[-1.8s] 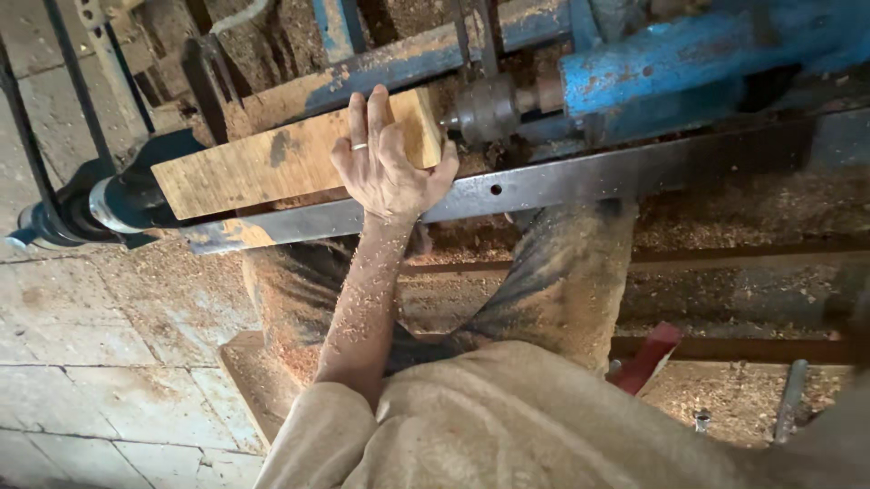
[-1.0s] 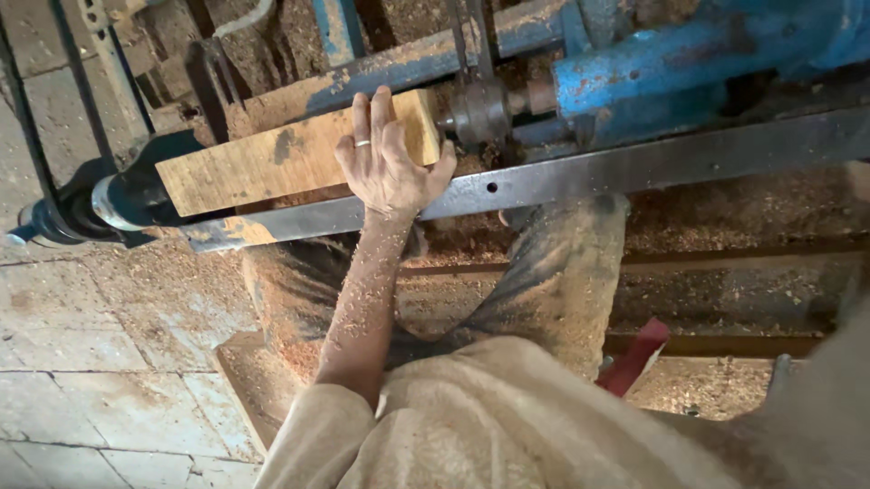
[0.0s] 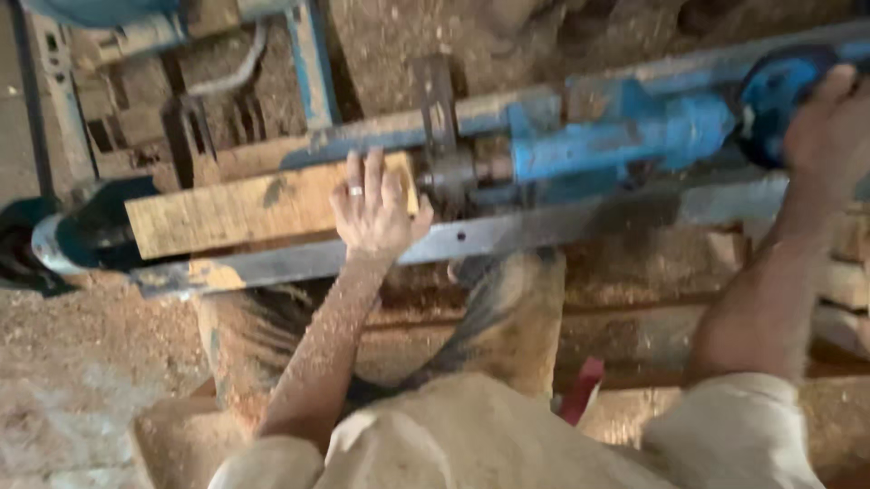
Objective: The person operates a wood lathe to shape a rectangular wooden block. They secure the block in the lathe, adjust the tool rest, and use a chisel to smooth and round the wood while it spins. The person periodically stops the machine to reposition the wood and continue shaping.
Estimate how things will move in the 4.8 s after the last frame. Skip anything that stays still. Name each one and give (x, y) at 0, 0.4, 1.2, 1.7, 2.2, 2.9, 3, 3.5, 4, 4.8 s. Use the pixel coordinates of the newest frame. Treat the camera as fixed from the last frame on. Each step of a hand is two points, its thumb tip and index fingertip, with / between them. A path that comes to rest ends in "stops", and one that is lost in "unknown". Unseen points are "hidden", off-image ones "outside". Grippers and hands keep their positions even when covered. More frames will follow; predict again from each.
rectangular wooden block: (272, 206) (269, 205) (272, 205) (284, 203) (289, 203) (282, 200) (282, 199) (269, 202) (302, 191) (255, 197)
blue tailstock handwheel: (788, 106) (790, 102) (776, 102) hidden hidden hidden hidden hidden hidden (768, 87)
metal hammer with dark handle: hidden hidden hidden hidden hidden (354, 306) (300, 333) (392, 263) (662, 440) hidden
left hand: (418, 193)/(392, 167) (422, 193)/(397, 165) (430, 195)/(395, 147) (416, 139)/(391, 132) (361, 165)/(334, 163) (355, 142)/(327, 153) (355, 142)/(327, 153) (350, 144)/(311, 153) (363, 149)/(343, 140) (409, 149)/(384, 138)
right hand: (837, 68)/(852, 61) (812, 49)/(846, 45) (781, 50)/(791, 61) (676, 420)/(663, 417) (658, 462)/(651, 456) (414, 361)/(410, 335) (399, 372)/(394, 334) (396, 255)/(395, 270) (664, 429)/(668, 422) (744, 20)/(753, 27)

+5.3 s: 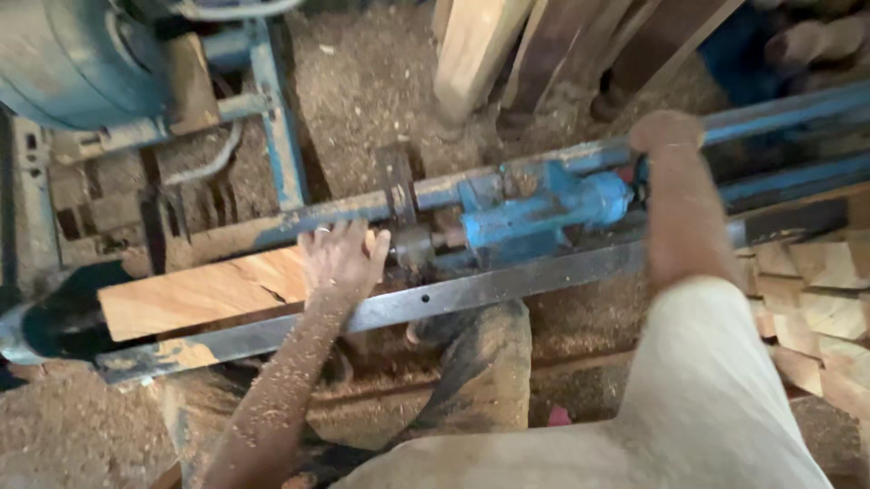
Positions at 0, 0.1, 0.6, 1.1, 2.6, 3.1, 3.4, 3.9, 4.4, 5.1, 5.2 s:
rectangular wooden block: (238, 285) (232, 293) (240, 290) (236, 290) (286, 275) (184, 364) (184, 364) (184, 364) (184, 364) (298, 257) (309, 250)
blue tailstock handwheel: (669, 170) (672, 168) (678, 181) (691, 179) hidden hidden hidden hidden hidden hidden hidden
long steel turning chisel: hidden hidden hidden hidden outside outside outside outside outside (346, 484) outside
left hand: (384, 235)/(361, 219) (388, 234)/(365, 223) (393, 240)/(370, 231) (398, 237)/(375, 238) (242, 242)/(223, 253) (154, 386)/(167, 383) (123, 354)/(167, 339) (91, 353)/(139, 320) (91, 364)/(130, 329) (214, 229)/(208, 221) (223, 234)/(218, 231)
right hand: (644, 129)/(652, 130) (647, 128)/(655, 128) (647, 150)/(657, 144) (659, 124)/(672, 127) unknown

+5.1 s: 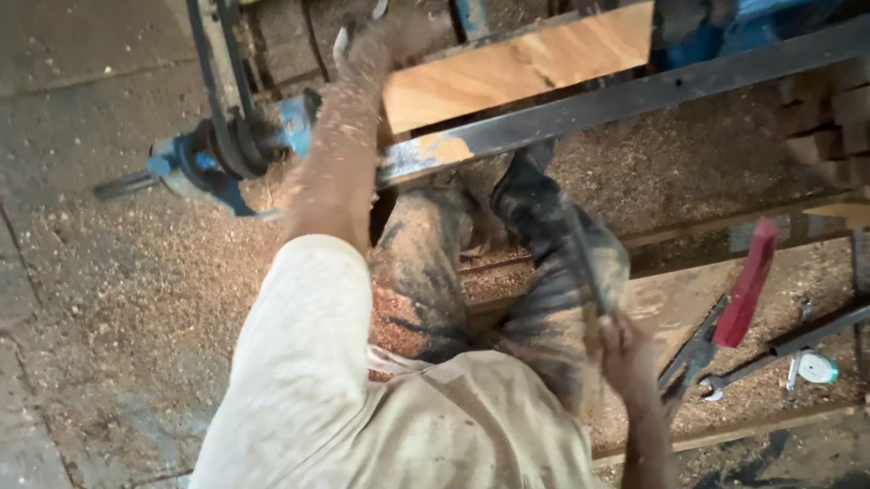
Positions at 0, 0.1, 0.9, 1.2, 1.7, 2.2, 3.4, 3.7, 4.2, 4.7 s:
long steel turning chisel: (589, 272) (587, 285) (556, 271) (500, 247) (449, 222) (462, 218) (468, 206) (466, 206) (455, 209) (464, 207)
left hand: (423, 51)/(409, 48) (423, 63)/(412, 63) (562, 285)/(557, 271) (503, 271)/(505, 272) (431, 237)/(441, 217) (445, 200)/(472, 185) (443, 178)/(474, 154) (434, 175)/(467, 154) (426, 172)/(449, 152) (427, 171)/(441, 150)
right hand: (610, 317)/(603, 323) (601, 336)/(597, 336) (562, 345)/(590, 318) (504, 309)/(505, 302) (472, 275)/(473, 262) (472, 277)/(471, 276) (474, 255)/(479, 222) (468, 251)/(474, 219) (463, 250)/(465, 215) (479, 240)/(475, 204)

